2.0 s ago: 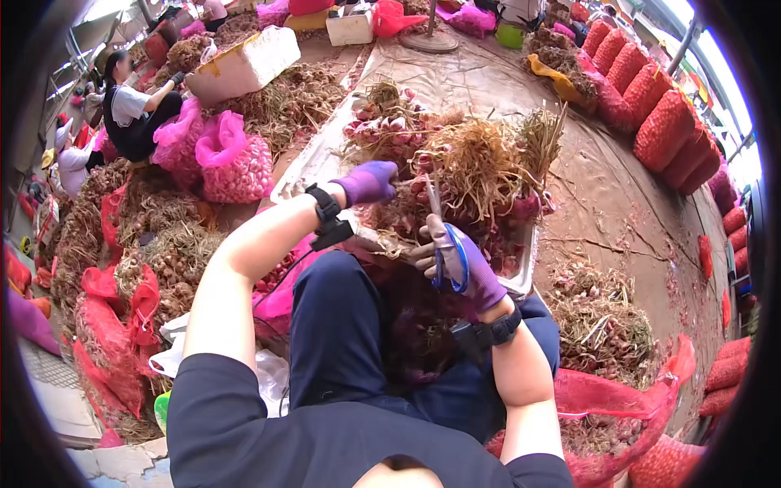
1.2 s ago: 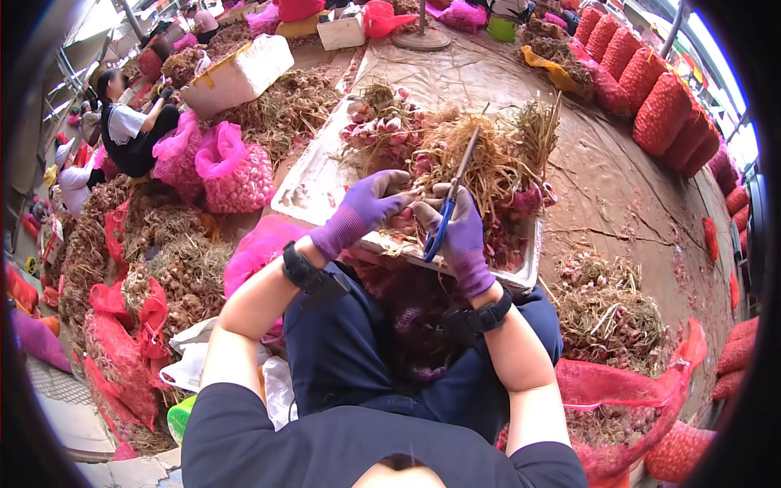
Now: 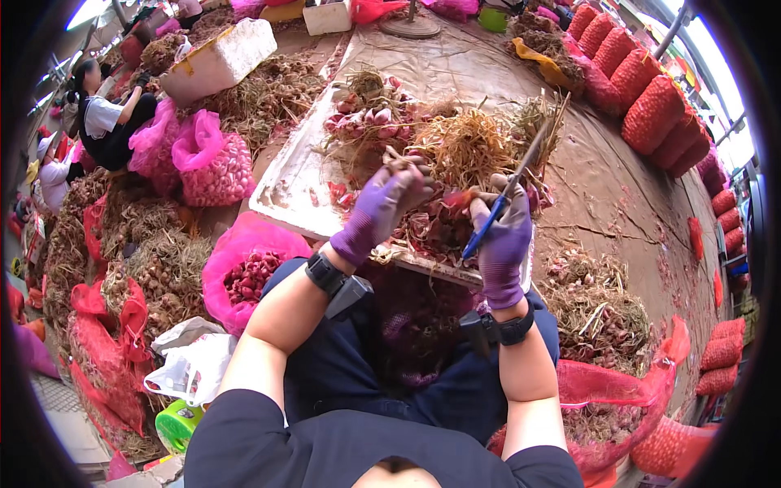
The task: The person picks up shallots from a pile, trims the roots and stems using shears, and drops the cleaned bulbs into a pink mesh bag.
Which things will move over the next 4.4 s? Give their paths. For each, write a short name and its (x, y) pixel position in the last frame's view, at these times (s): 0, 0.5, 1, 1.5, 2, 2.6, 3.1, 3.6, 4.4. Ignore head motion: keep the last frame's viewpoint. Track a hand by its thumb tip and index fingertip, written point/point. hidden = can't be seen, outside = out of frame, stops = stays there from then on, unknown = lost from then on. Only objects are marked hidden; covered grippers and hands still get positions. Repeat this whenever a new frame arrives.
blue-handled shears: (506, 192) (464, 195) (503, 191) (477, 202) (464, 202) (468, 204) (482, 200) (478, 203) (469, 207)
small shallot cluster: (405, 171) (431, 204) (421, 191) (438, 218) (439, 211) (435, 221) (441, 218) (436, 195) (436, 219)
left hand: (409, 172)/(420, 162) (435, 219)/(433, 206) (409, 182)/(425, 178) (434, 201)/(451, 204) (433, 206)/(444, 200) (432, 204)/(444, 201) (438, 207)/(446, 196) (421, 193)/(439, 180) (429, 204)/(441, 204)
right hand: (474, 200)/(492, 180) (448, 197)/(463, 178) (473, 206)/(485, 178) (449, 212)/(461, 186) (449, 222)/(452, 197) (445, 216)/(451, 193) (455, 215)/(461, 192) (455, 211)/(467, 187) (446, 223)/(463, 191)

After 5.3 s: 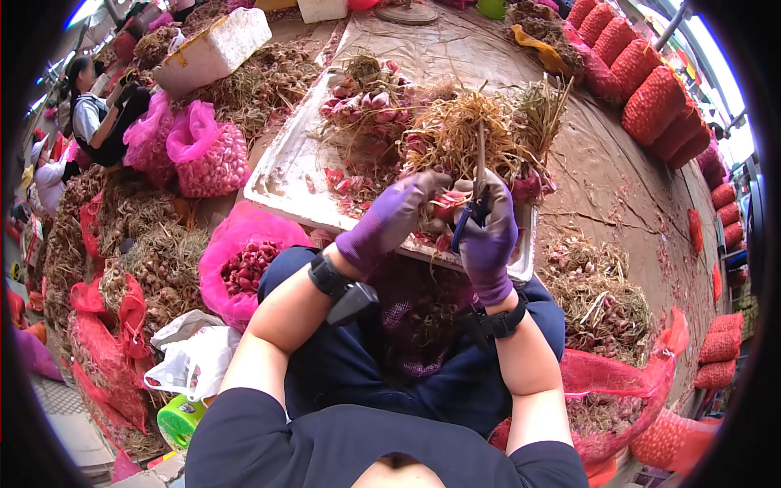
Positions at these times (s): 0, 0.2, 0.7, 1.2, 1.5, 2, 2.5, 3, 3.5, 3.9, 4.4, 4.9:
blue-handled shears: (477, 195) (487, 200) (448, 197) (487, 191) (471, 196) (485, 191) (486, 190) (467, 195) (483, 191) (487, 202) (480, 199) (495, 195)
small shallot cluster: (447, 201) (445, 191) (430, 198) (448, 194) (453, 195) (452, 194) (446, 201) (447, 195) (444, 201) (443, 192) (439, 193) (451, 193)
left hand: (434, 178)/(454, 184) (433, 178)/(450, 176) (430, 184)/(431, 181) (434, 186)/(437, 176) (442, 191)/(447, 179) (445, 214)/(454, 177) (439, 190)/(449, 177) (442, 191)/(447, 178) (435, 183)/(439, 184) (414, 160)/(418, 160) (424, 167)/(432, 170) (449, 199)/(453, 187)
right hand: (458, 208)/(472, 172) (468, 202)/(484, 170) (448, 214)/(453, 186) (460, 203)/(467, 183) (451, 210)/(463, 183) (464, 206)/(471, 183) (468, 193)/(479, 175) (445, 212)/(463, 181) (448, 202)/(472, 179) (457, 208)/(481, 181) (454, 210)/(475, 183) (464, 204)/(490, 177)

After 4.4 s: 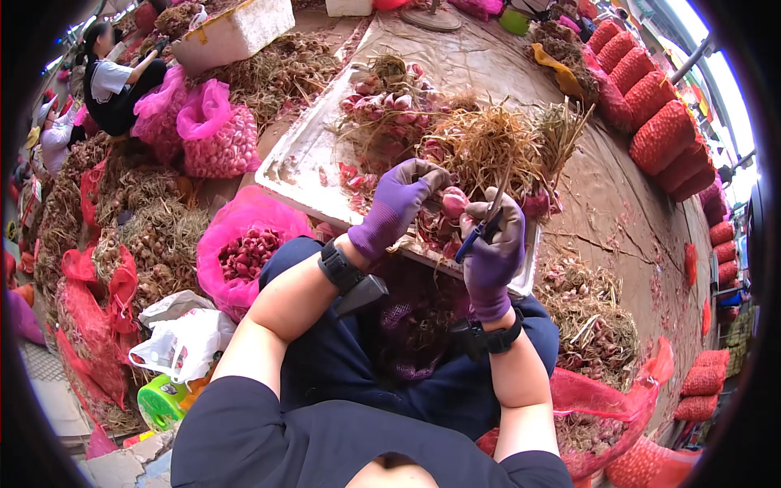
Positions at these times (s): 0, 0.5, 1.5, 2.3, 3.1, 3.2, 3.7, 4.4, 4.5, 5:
blue-handled shears: (492, 211) (506, 209) (498, 210) (533, 195) (497, 204) (505, 204) (502, 203) (496, 205) (498, 204) (514, 200)
small shallot cluster: (451, 201) (464, 202) (460, 204) (460, 195) (469, 205) (470, 207) (471, 206) (473, 211) (474, 211) (463, 200)
left hand: (439, 174)/(447, 177) (462, 208)/(467, 197) (462, 210)/(461, 199) (453, 218)/(461, 181) (452, 215)/(470, 190) (458, 216)/(478, 199) (457, 224)/(475, 202) (459, 224)/(477, 207) (459, 225)/(480, 211) (462, 212)/(474, 198)
right hand: (465, 219)/(489, 195) (475, 214)/(503, 191) (475, 217)/(499, 190) (503, 200)/(527, 187) (477, 211)/(493, 190) (484, 209)/(496, 191) (483, 214)/(494, 192) (482, 215)/(490, 200) (487, 215)/(493, 201) (490, 199)/(505, 181)

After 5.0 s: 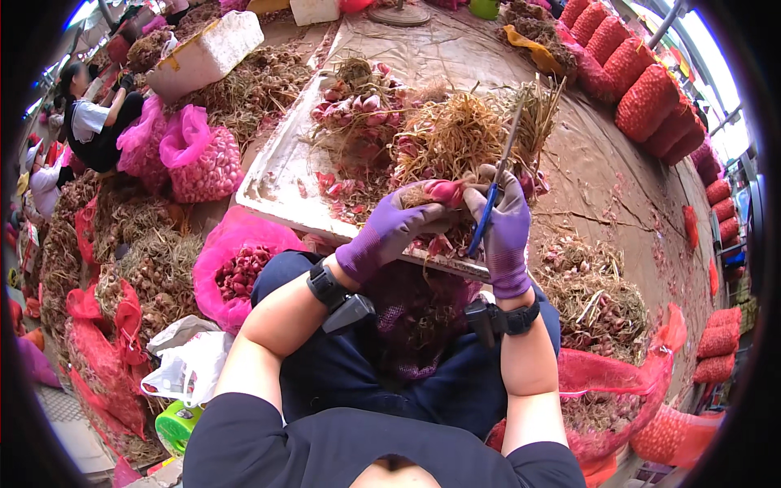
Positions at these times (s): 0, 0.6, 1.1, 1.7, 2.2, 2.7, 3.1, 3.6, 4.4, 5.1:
blue-handled shears: (494, 187) (468, 192) (450, 195) (478, 185) (483, 188) (475, 192) (470, 196) (540, 179) (458, 196) (438, 205)
small shallot cluster: (442, 193) (436, 206) (425, 187) (428, 188) (430, 196) (428, 203) (430, 204) (421, 199) (429, 189) (380, 164)
left hand: (441, 205)/(453, 189) (445, 213)/(451, 200) (411, 179)/(422, 174) (420, 181)/(443, 178) (413, 173)/(446, 177) (419, 178)/(439, 174) (423, 181)/(441, 178) (418, 190)/(432, 191) (426, 178)/(435, 161) (368, 145)/(382, 157)
right hand: (468, 189)/(483, 168) (455, 207)/(462, 179) (434, 205)/(453, 173) (451, 190)/(471, 165) (464, 202)/(474, 174) (455, 212)/(458, 185) (448, 211)/(455, 189) (520, 175)/(535, 158) (438, 209)/(430, 187) (420, 242)/(450, 191)

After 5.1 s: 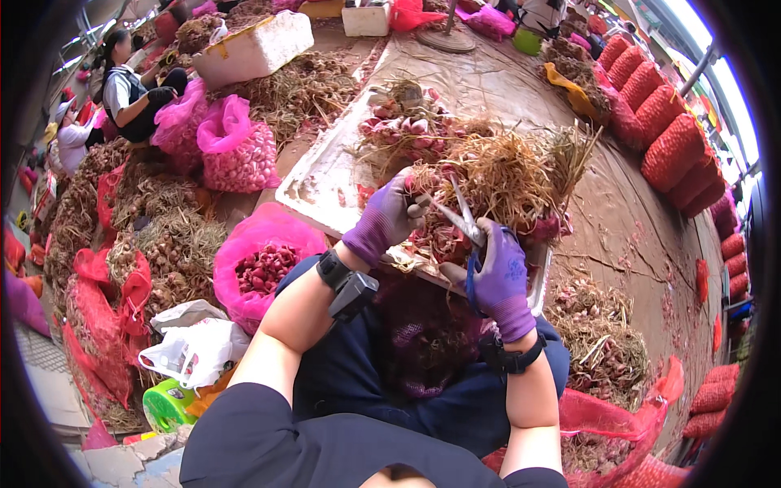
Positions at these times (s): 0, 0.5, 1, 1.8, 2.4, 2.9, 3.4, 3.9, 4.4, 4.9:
blue-handled shears: (470, 232) (466, 241) (482, 228) (495, 219) (529, 226) (484, 276) (504, 320) (453, 260) (444, 227) (448, 237)
small shallot cluster: (420, 185) (437, 198) (432, 191) (460, 228) (344, 172) hidden hidden hidden hidden hidden
small shallot cluster: hidden hidden hidden hidden hidden hidden hidden hidden (416, 184) (378, 172)
large shallot bundle with golden dry stalks: (493, 179) (493, 179) (493, 179) (493, 179) (493, 179) (493, 179) (493, 186) (457, 165) (456, 163) (493, 172)
left hand: (410, 166)/(423, 178) (429, 179)/(443, 192) (419, 171)/(435, 182) (462, 210)/(463, 208) (324, 162)/(349, 164) (272, 263)/(264, 264) (461, 218)/(449, 198) (439, 170)/(438, 171) (419, 174)/(425, 175) (372, 151)/(383, 167)
right hand: (448, 265)/(483, 220) (439, 252)/(473, 226) (452, 241)/(482, 226) (477, 222)/(494, 205) (501, 227)/(515, 205) (464, 288)/(482, 258) (479, 320)/(499, 301) (451, 250)/(428, 265) (453, 201)/(420, 226) (460, 231)/(424, 243)

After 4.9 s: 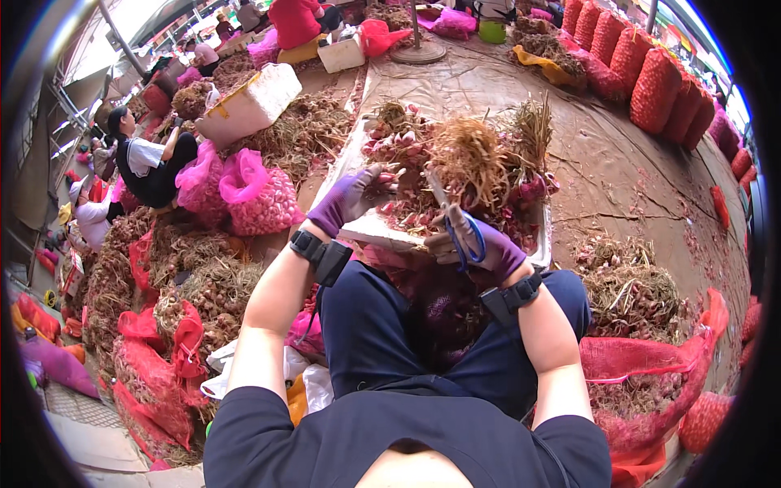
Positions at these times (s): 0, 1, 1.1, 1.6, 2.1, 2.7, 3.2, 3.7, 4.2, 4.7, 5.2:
blue-handled shears: (450, 215) (496, 161) (501, 172) (490, 178) (472, 187) (486, 173) (444, 204) (450, 217) (453, 206) (458, 206) (464, 207)
small shallot cluster: (384, 179) (468, 176) (468, 185) (448, 191) (450, 196) (447, 191) (407, 176) (416, 186) (409, 190) (418, 196) (419, 192)
left hand: (376, 164)/(388, 175) (462, 165)/(468, 147) (455, 175)/(464, 157) (440, 187)/(451, 182) (444, 191)/(456, 186) (443, 193)/(449, 180) (395, 172)/(407, 161) (404, 175)/(415, 174) (406, 178)/(418, 179) (414, 186)/(425, 180) (407, 174)/(423, 178)
right hand: (456, 205)/(434, 226) (477, 174)/(474, 158) (481, 185)/(481, 170) (466, 189)/(476, 167) (462, 200)/(463, 180) (464, 187)/(470, 167) (437, 232)/(451, 198) (440, 227)/(454, 220) (450, 227)/(458, 197) (445, 219)/(461, 207) (448, 223)/(463, 205)

